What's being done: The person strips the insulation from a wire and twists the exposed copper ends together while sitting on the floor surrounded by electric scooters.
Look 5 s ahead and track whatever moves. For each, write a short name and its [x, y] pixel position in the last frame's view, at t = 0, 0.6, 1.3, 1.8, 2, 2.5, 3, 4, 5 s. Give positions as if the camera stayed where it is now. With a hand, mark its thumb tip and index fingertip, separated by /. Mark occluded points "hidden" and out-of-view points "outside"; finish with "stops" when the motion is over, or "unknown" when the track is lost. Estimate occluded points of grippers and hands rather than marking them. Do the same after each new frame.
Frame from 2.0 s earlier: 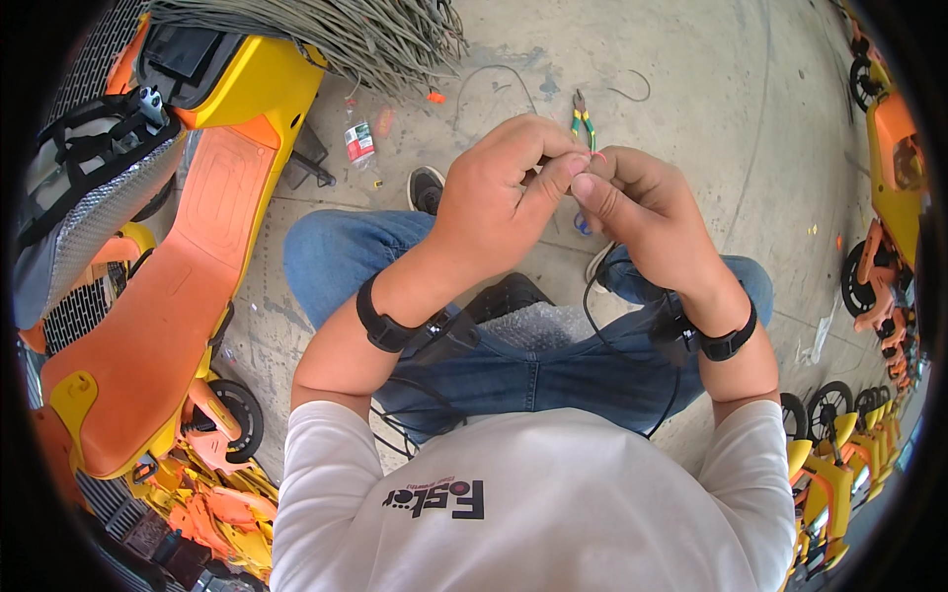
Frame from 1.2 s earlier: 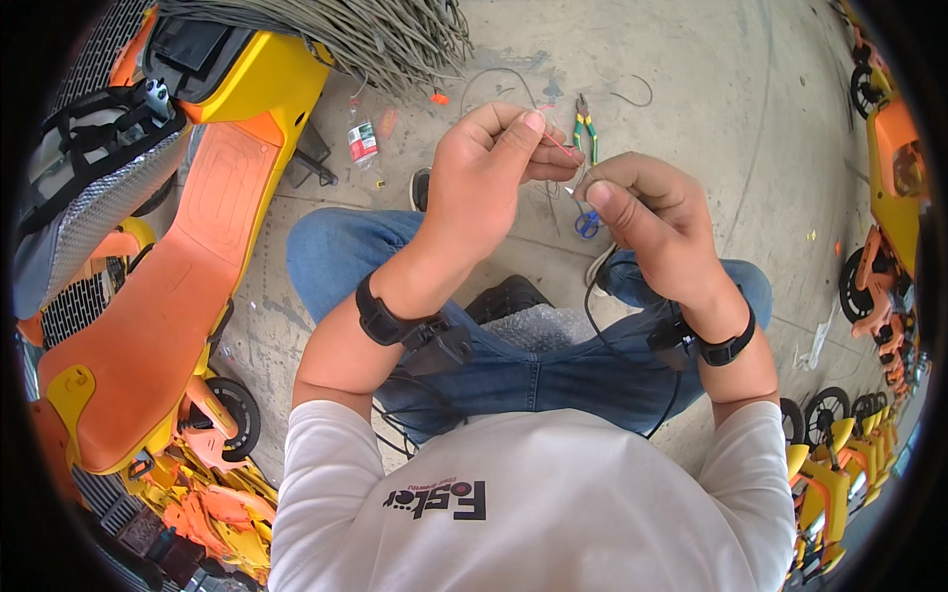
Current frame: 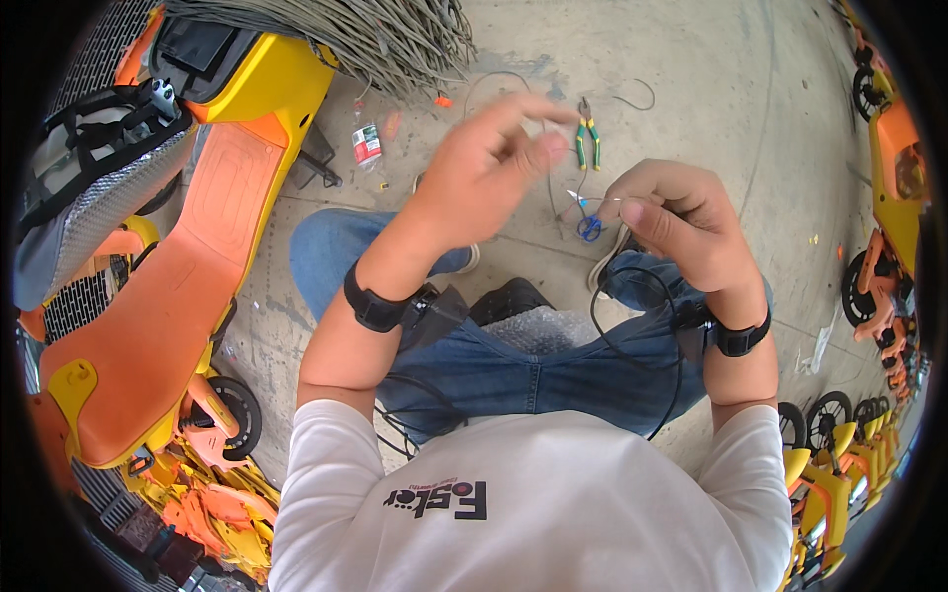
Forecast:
thin red and black wire with small black connector: [607, 200] [594, 192] [582, 172] [593, 157] [592, 164] [583, 174] [578, 181] [596, 165] [591, 170]
left hand: [555, 128]/[543, 111] [568, 188]/[582, 176] [562, 168]/[562, 161] [578, 171]/[577, 149] [570, 167]/[579, 147] [559, 170]/[567, 166] [521, 126]/[511, 134] [583, 170]/[585, 153] [576, 174]/[573, 169]
right hand: [629, 204]/[610, 215] [606, 203]/[596, 211] [598, 175]/[589, 173] [603, 168]/[590, 169] [602, 176]/[586, 167] [602, 190]/[588, 180] [613, 180]/[595, 184] [607, 181]/[599, 172] [598, 192]/[593, 180]

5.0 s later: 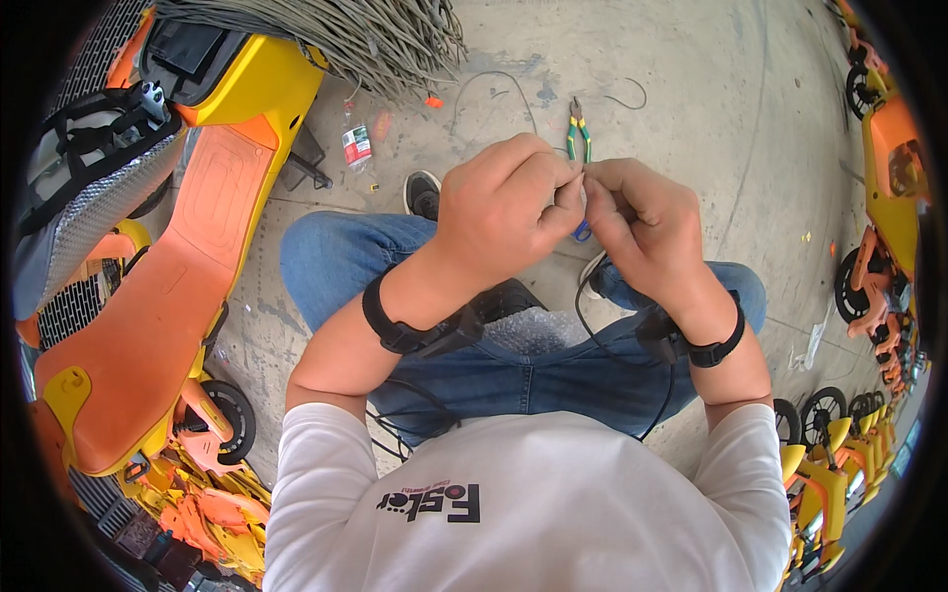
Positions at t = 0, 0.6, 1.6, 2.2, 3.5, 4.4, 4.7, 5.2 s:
left hand: [568, 176]/[566, 171] [554, 168]/[548, 161] [557, 169]/[553, 176] [564, 177]/[560, 163] [568, 176]/[567, 164] [561, 173]/[564, 166] [552, 181]/[554, 175] [542, 166]/[532, 165]
right hand: [590, 194]/[585, 182] [593, 191]/[589, 186] [588, 194]/[585, 180] [591, 174]/[584, 171] [597, 176]/[595, 173] [583, 190]/[584, 176] [584, 196]/[584, 188] [597, 193]/[594, 189]

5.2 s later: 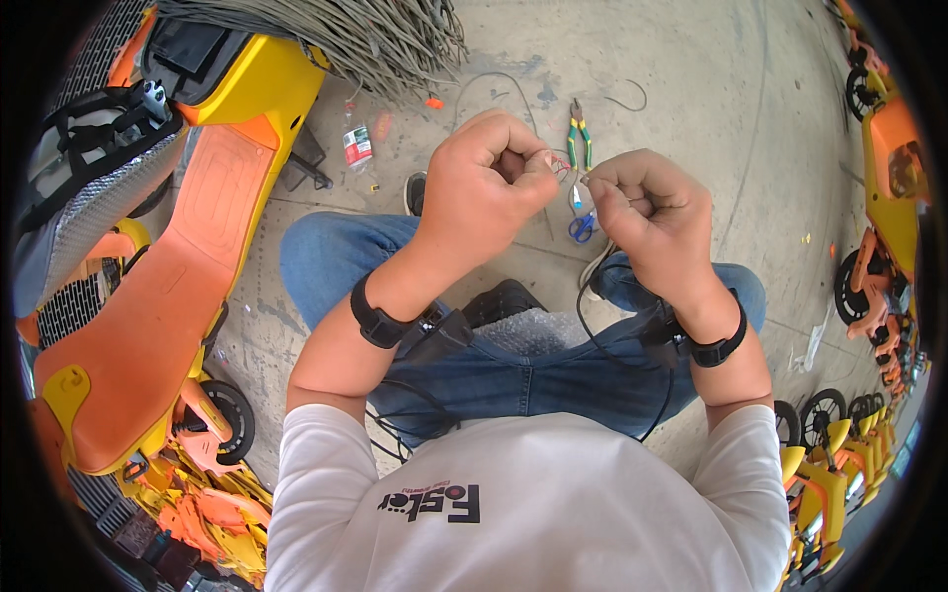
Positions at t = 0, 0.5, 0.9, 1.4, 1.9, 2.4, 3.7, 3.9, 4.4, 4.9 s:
thin red and black wire with small black connector: [572, 172] [581, 173] [569, 180] [569, 172] [548, 155] [544, 166] [603, 172] [601, 152] [589, 171] [585, 161]
left hand: [543, 167]/[533, 165] [560, 150]/[543, 186] [555, 160]/[546, 190] [561, 158]/[558, 175] [529, 120]/[534, 150] [514, 109]/[521, 130] [594, 177]/[596, 141] [570, 156]/[575, 140] [557, 168]/[574, 151] [571, 168]/[568, 162]
right hand: [598, 194]/[595, 190] [601, 187]/[598, 183] [585, 204]/[582, 201] [586, 198]/[582, 192] [588, 189]/[580, 184] [599, 192]/[592, 187] [630, 171]/[614, 188] [627, 158]/[611, 176] [609, 170]/[589, 185] [601, 177]/[591, 167]

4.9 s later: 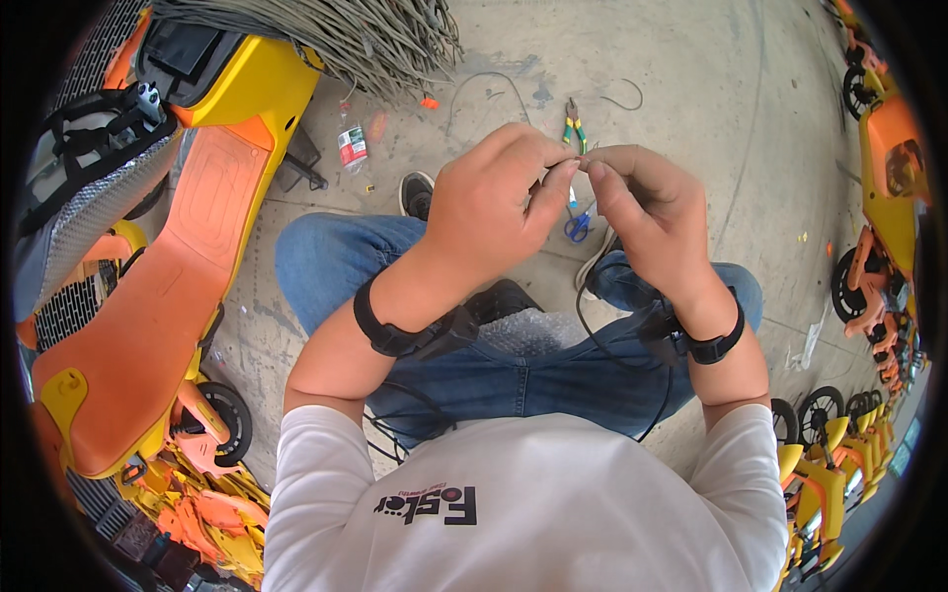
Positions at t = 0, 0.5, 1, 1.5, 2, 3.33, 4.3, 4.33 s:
thin red and black wire with small black connector: [579, 161] [573, 173] [578, 170] [573, 181] [580, 173] [568, 165] [570, 183] [570, 183]
left hand: [565, 168]/[562, 162] [552, 172]/[552, 173] [564, 178]/[561, 167] [559, 180]/[552, 176] [559, 152]/[549, 165] [552, 163]/[547, 149] [550, 186]/[549, 185] [550, 186]/[547, 186]
right hand: [595, 177]/[586, 167] [587, 196]/[578, 179] [593, 192]/[585, 173] [590, 196]/[581, 180] [608, 194]/[597, 175] [588, 174]/[573, 179] [585, 199]/[577, 193] [586, 200]/[578, 195]

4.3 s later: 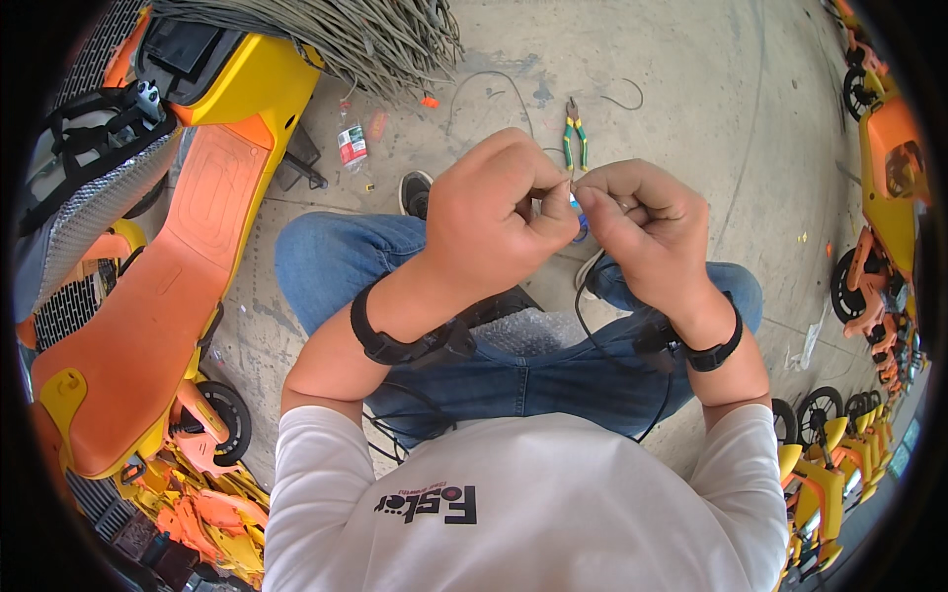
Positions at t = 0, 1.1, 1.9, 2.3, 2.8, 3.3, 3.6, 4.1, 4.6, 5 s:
thin red and black wire with small black connector: [573, 184] [568, 185] [583, 178] [581, 175] [582, 165] [572, 176] [567, 183] [588, 180] [584, 180] [579, 183]
left hand: [553, 186]/[550, 186] [553, 182]/[551, 169] [566, 181]/[561, 177] [560, 173]/[558, 162] [570, 179]/[565, 163] [544, 192]/[550, 187] [540, 181]/[532, 179] [576, 188]/[574, 167] [566, 186]/[563, 177] [565, 190]/[559, 184]
right hand: [588, 201]/[580, 195] [590, 206]/[581, 196] [595, 186]/[591, 178] [604, 177]/[588, 191] [593, 184]/[587, 175] [583, 199]/[581, 186] [585, 207]/[582, 197] [603, 186]/[594, 181] [598, 183]/[595, 178] [596, 193]/[592, 182]

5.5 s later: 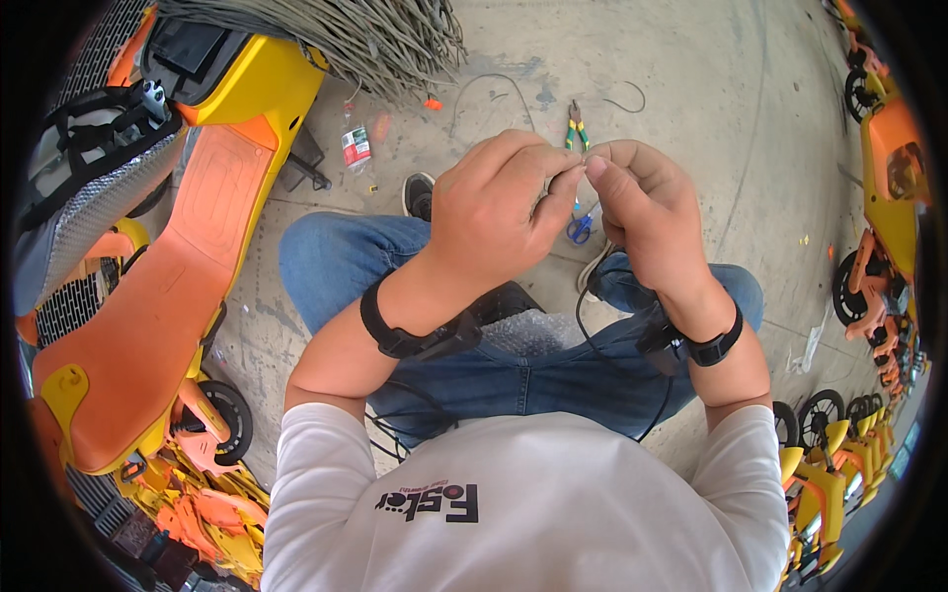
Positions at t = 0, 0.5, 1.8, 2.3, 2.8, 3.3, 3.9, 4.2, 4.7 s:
thin red and black wire with small black connector: [584, 164] [578, 171] [574, 176] [631, 124] [601, 160] [586, 180] [586, 167] [588, 172] [572, 186]
left hand: [566, 173]/[566, 161] [558, 168]/[560, 162] [559, 165]/[547, 179] [469, 92]/[479, 113] [586, 191]/[584, 144] [564, 184]/[569, 173] [562, 174]/[569, 152] [567, 182]/[572, 167] [552, 190]/[556, 179]
right hand: [596, 162]/[580, 169] [588, 186]/[580, 179] [592, 189]/[581, 185] [680, 147]/[657, 146] [648, 156]/[626, 161] [607, 185]/[597, 188] [601, 183]/[590, 183] [600, 191]/[589, 180] [595, 210]/[581, 194]

